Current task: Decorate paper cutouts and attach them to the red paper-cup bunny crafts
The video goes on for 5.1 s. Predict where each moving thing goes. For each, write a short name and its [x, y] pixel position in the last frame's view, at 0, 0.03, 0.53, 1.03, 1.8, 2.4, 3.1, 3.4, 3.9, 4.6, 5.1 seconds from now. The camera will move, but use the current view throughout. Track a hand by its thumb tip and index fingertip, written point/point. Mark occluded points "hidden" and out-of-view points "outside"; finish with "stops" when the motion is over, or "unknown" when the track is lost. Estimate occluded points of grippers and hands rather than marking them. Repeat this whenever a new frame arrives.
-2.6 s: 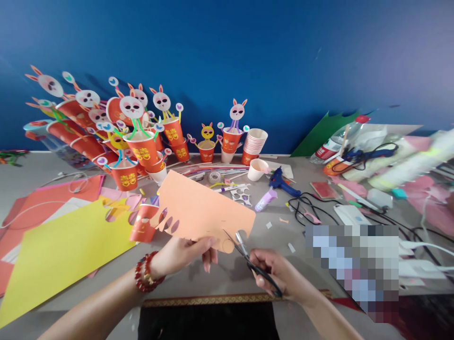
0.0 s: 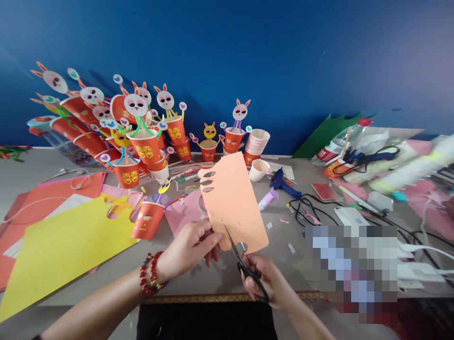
peach paper sheet: [234, 202] [234, 202] [240, 206] [249, 208] [260, 210] [257, 209] [253, 206] [255, 201] [269, 213] stops
right hand: [245, 280]/[247, 276] [245, 280]/[247, 275] [238, 279]/[243, 276] [235, 279]/[245, 276] unknown

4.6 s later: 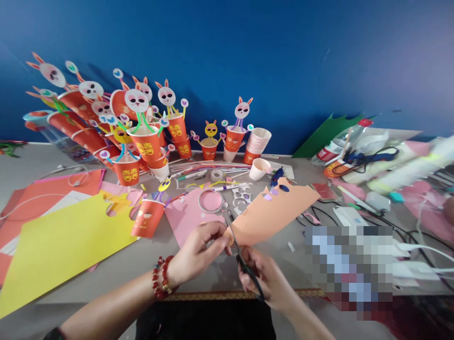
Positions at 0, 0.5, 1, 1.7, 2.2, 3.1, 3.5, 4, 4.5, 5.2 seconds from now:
peach paper sheet: [272, 212] [270, 212] [273, 212] [280, 216] [282, 224] [287, 238] [285, 238] [283, 237] [282, 240] [284, 247]
right hand: [239, 273]/[244, 271] [238, 275]/[243, 272] [244, 274]/[247, 272] [248, 276]/[251, 272] [251, 278]/[253, 276] [251, 284]/[251, 277] [248, 284]/[248, 277] [248, 283]/[247, 277] stops

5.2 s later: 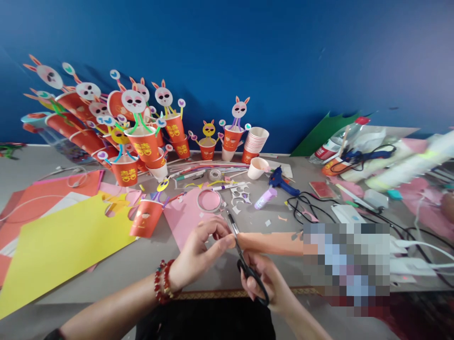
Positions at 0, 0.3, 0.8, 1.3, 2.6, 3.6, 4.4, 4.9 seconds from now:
peach paper sheet: [277, 244] [249, 236] stops
right hand: [248, 280]/[246, 276] [246, 280]/[246, 277] [245, 279]/[241, 273] [245, 277]/[241, 272] [246, 276]/[243, 272] [243, 275]/[241, 273] [241, 272]/[236, 268] [239, 276]/[233, 268]

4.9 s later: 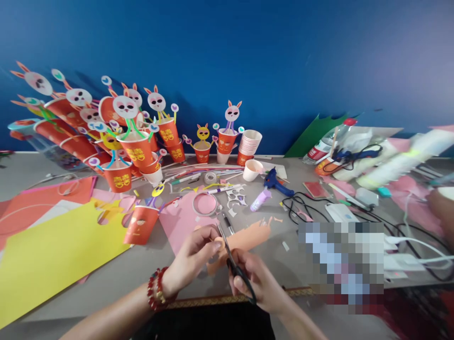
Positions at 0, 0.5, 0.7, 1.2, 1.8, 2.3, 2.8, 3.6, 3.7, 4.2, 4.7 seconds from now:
left hand: [223, 239]/[218, 252] [223, 242]/[218, 253] [223, 241]/[218, 252] [223, 241]/[219, 252] [222, 241]/[219, 252] [223, 242]/[219, 252] [223, 241]/[218, 252] [222, 240]/[219, 251] [222, 240]/[219, 251] [222, 241]/[217, 252] [215, 246]/[218, 253]
right hand: [235, 281]/[229, 273] [234, 280]/[226, 273] [234, 279]/[228, 272] [232, 279]/[229, 272] [233, 280]/[232, 274] [234, 281]/[229, 274] [235, 280]/[228, 273] [234, 276]/[236, 273] [234, 276]/[235, 274] [238, 280]/[233, 274] [238, 269]/[228, 273]

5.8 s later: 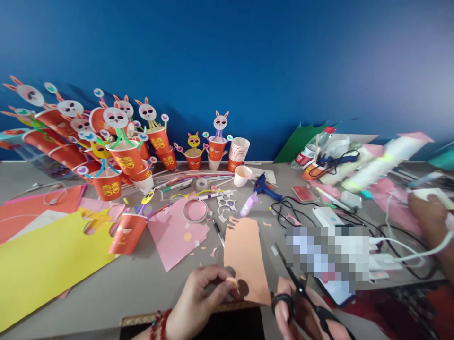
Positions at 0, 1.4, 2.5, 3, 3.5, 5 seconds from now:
black-handled scissors: [301, 289] [256, 254] [210, 253] [210, 254] stops
small peach paper circle: [231, 282] [211, 244] [195, 234] stops
left hand: [235, 279]/[237, 291] [214, 240]/[213, 252] [199, 229]/[197, 242] stops
right hand: [344, 331]/[280, 309] [249, 261]/[255, 269] [214, 263]/[212, 271] [212, 264]/[213, 268] [213, 263]/[216, 268] [217, 264]/[215, 274]

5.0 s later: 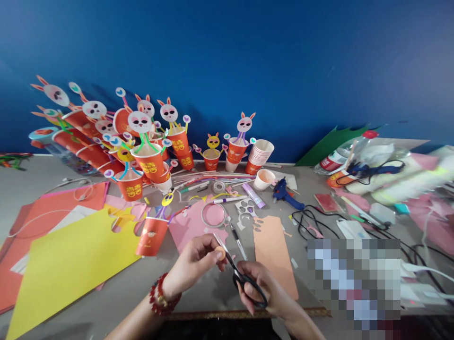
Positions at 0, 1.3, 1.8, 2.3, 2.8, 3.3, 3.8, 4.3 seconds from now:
black-handled scissors: [237, 272] [276, 253] [274, 252] [270, 254] stops
small peach paper circle: [220, 251] [216, 248] [202, 239] [200, 244] [197, 245] [198, 243] hidden hidden
left hand: [226, 249]/[222, 259] [214, 242]/[213, 255] [199, 239]/[199, 244] [197, 242]/[196, 249] [195, 241]/[196, 244] [192, 240]/[197, 241] [194, 245]/[196, 246] [196, 252]/[195, 256]
right hand: [245, 286]/[238, 288] [274, 260]/[280, 264] [271, 257]/[280, 261] [268, 258]/[276, 261] stops

